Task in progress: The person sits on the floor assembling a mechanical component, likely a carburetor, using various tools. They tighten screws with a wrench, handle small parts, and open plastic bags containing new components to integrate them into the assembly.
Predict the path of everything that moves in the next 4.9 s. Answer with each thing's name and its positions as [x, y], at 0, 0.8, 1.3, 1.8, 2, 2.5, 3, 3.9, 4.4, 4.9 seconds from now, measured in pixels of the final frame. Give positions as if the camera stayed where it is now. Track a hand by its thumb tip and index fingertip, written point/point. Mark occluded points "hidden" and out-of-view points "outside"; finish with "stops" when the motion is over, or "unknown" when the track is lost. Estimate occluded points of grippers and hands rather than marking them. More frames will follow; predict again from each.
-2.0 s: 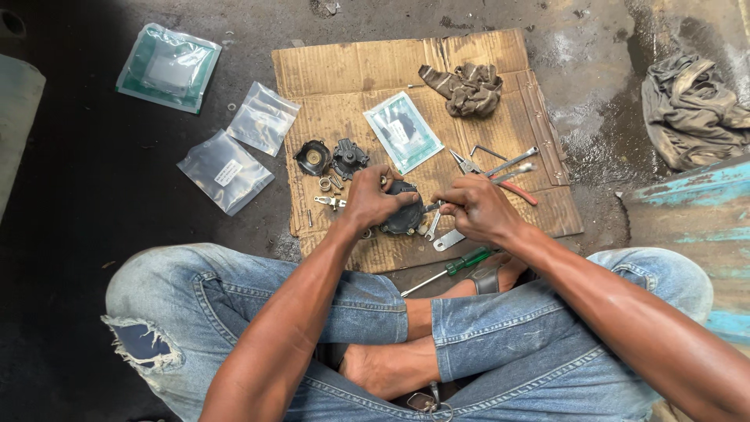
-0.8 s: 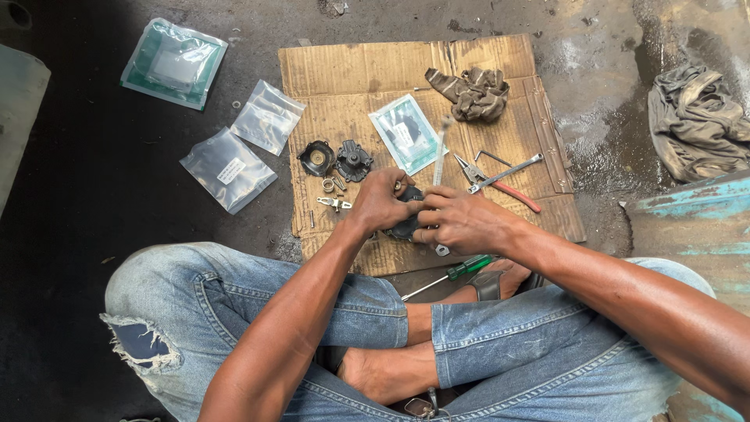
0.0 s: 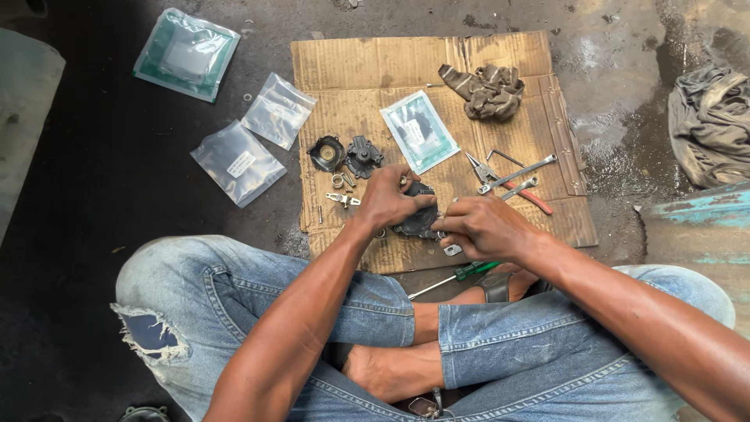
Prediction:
long steel socket wrench: [492, 202] [498, 214] [492, 212] [482, 152] [484, 142] [481, 197] [483, 202] [441, 174] [492, 132] [469, 118]
left hand: [431, 201]/[413, 186] [429, 200]/[408, 193] [427, 201]/[401, 188] [436, 214]/[416, 165] [438, 219]/[424, 177] [437, 208]/[429, 178] [435, 210]/[422, 181] [436, 205]/[417, 175] [441, 219]/[424, 186] [439, 219]/[428, 190]
right hand: [448, 243]/[437, 228] [442, 239]/[437, 229] [447, 217]/[442, 209] [443, 196]/[426, 180] [449, 195]/[430, 180] [431, 188]/[428, 175] [430, 185]/[429, 177] [434, 177]/[433, 169] [450, 191]/[430, 181] [458, 193]/[434, 188]

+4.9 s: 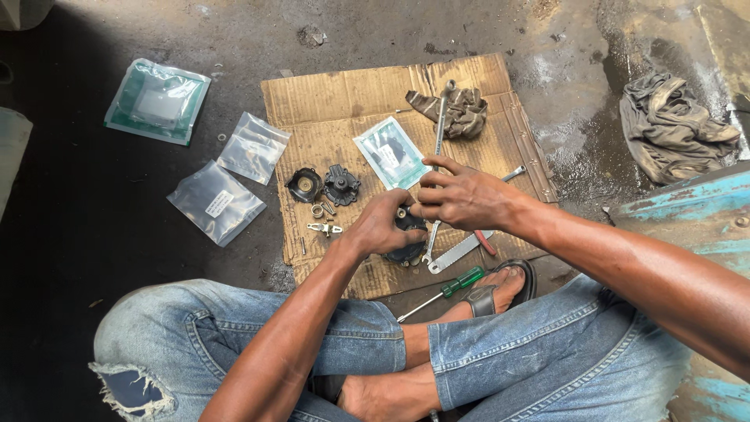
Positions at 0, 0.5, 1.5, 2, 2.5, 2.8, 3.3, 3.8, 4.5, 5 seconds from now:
long steel socket wrench: [439, 138] [453, 150] [467, 160] [459, 214] [440, 191] [463, 192] [471, 197] [475, 222] [478, 155] [472, 162]
left hand: [423, 238]/[409, 210] [426, 245]/[414, 221] [425, 245]/[419, 217] [427, 244]/[415, 224] [412, 195]/[411, 189] [407, 189]/[413, 194] [416, 195]/[420, 219] [413, 197]/[409, 221] [410, 224]/[405, 217] [388, 220]/[391, 197]
right hand: [438, 211]/[414, 208] [442, 219]/[418, 216] [452, 224]/[424, 219] [437, 208]/[418, 198] [438, 194]/[432, 187] [414, 239]/[404, 225] [419, 237]/[409, 224] [411, 234]/[406, 221] [431, 141]/[429, 132] [420, 212]/[411, 209]

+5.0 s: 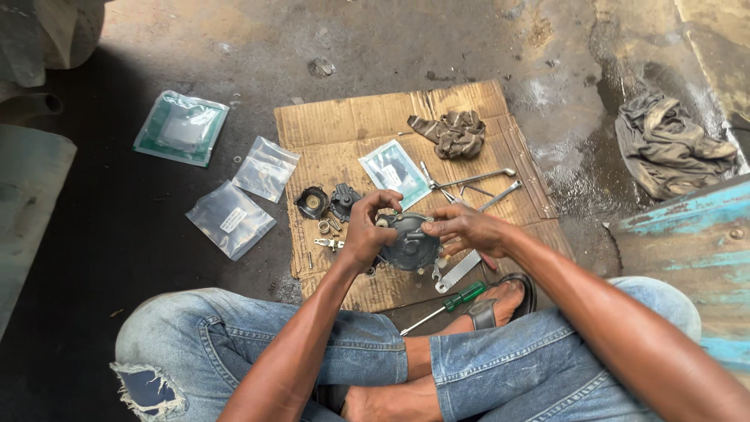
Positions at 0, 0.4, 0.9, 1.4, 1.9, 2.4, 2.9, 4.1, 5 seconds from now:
black round carburetor body: [409, 241] [416, 204] [412, 239] [415, 252] [416, 261] [408, 246] [414, 251] [404, 247] [404, 248]
left hand: [392, 236]/[395, 214] [389, 204]/[379, 192] [395, 244]/[393, 216] [412, 275]/[388, 230] [403, 270]/[381, 219] [384, 245]/[374, 248] [363, 206]/[360, 220] [338, 232]/[342, 220] [347, 196]/[342, 197]
right hand: [422, 228]/[415, 226] [418, 233]/[432, 201] [424, 227]/[428, 216] [412, 233]/[406, 220] [421, 243]/[436, 245] [401, 223]/[412, 202] [407, 228]/[401, 215] [403, 224]/[404, 213] [386, 195]/[392, 167]

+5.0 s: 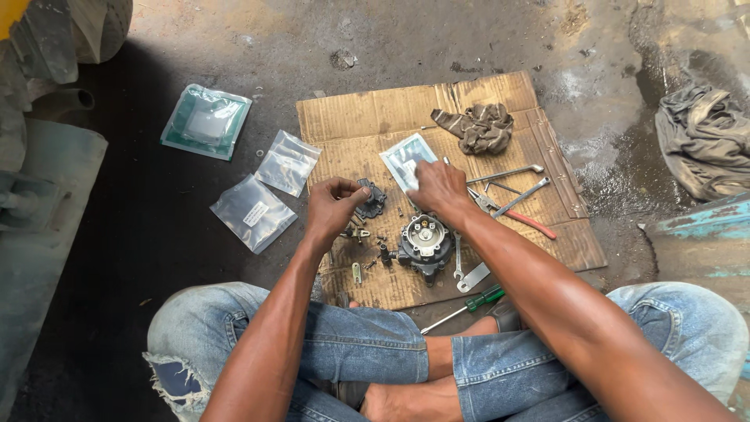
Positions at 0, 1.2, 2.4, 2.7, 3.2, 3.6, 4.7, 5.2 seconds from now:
green-printed plastic packet: [410, 162] [405, 229] [371, 215] [365, 210] [377, 205] [386, 215] [391, 226] [406, 234]
green-handled screwdriver: [469, 307] [469, 307] [469, 307] [457, 311] [461, 201] [448, 213] hidden [524, 253]
left hand: [368, 190]/[362, 192] [390, 226]/[391, 217] [357, 190]/[360, 202] [352, 188]/[354, 194] [360, 178]/[361, 188] [376, 192]/[377, 198] [374, 188]/[376, 209] [389, 195]/[388, 212]
right hand: [407, 190]/[414, 162] [420, 213]/[411, 203] [478, 278]/[463, 265] [463, 313]/[451, 304] [457, 210]/[452, 214] [427, 215]/[432, 215] [426, 216]/[426, 193] [428, 190]/[425, 189]

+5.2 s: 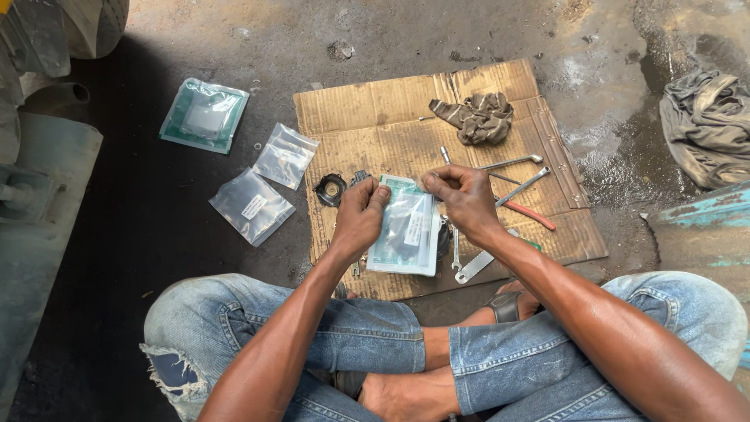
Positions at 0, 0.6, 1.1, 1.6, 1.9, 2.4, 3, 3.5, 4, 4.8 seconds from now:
green-printed plastic packet: [405, 226] [401, 212] [417, 232] [386, 209] [407, 224] [412, 230] [383, 217] [380, 200] [278, 95] [278, 95]
clear labelled bag with black diaphragm: hidden hidden hidden hidden hidden hidden [467, 137] [454, 161] [431, 189] [402, 201]
left hand: [387, 187]/[386, 204] [377, 183]/[388, 189] [395, 197]/[399, 202] [357, 176]/[349, 189] [384, 190]/[378, 199] [391, 212]/[372, 215] [360, 188]/[347, 197] [350, 174]/[334, 186] [381, 178]/[389, 175] [385, 195]/[387, 188]
right hand: [426, 181]/[424, 180] [439, 172]/[438, 153] [404, 224]/[412, 209] [405, 236]/[415, 225] [409, 203]/[422, 206] [423, 199]/[422, 187] [507, 133]/[504, 135] [491, 139]/[484, 140] [458, 161]/[457, 156] [429, 192]/[423, 181]

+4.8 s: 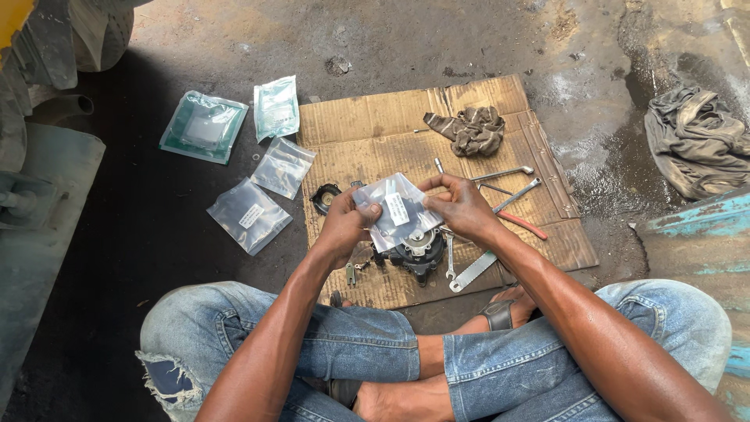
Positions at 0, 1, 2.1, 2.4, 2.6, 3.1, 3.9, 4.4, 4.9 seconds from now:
clear labelled bag with black diaphragm: [397, 211] [400, 208] [404, 237] [410, 234] [408, 234] [396, 239] [407, 237] [405, 224] [397, 223]
left hand: [380, 205]/[383, 198] [381, 211]/[385, 202] [397, 210]/[402, 213] [400, 215]/[402, 216] [401, 217]/[405, 215] [391, 202]/[392, 219] [403, 217]/[389, 231] [387, 231]/[379, 238] [399, 230]/[391, 235]
right hand: [424, 202]/[418, 192] [424, 199]/[429, 175] [415, 203]/[421, 201] [426, 188]/[425, 196] [423, 194]/[417, 201] [414, 212]/[414, 205] [407, 238]/[406, 217] [433, 200]/[422, 188] [414, 219]/[411, 208]

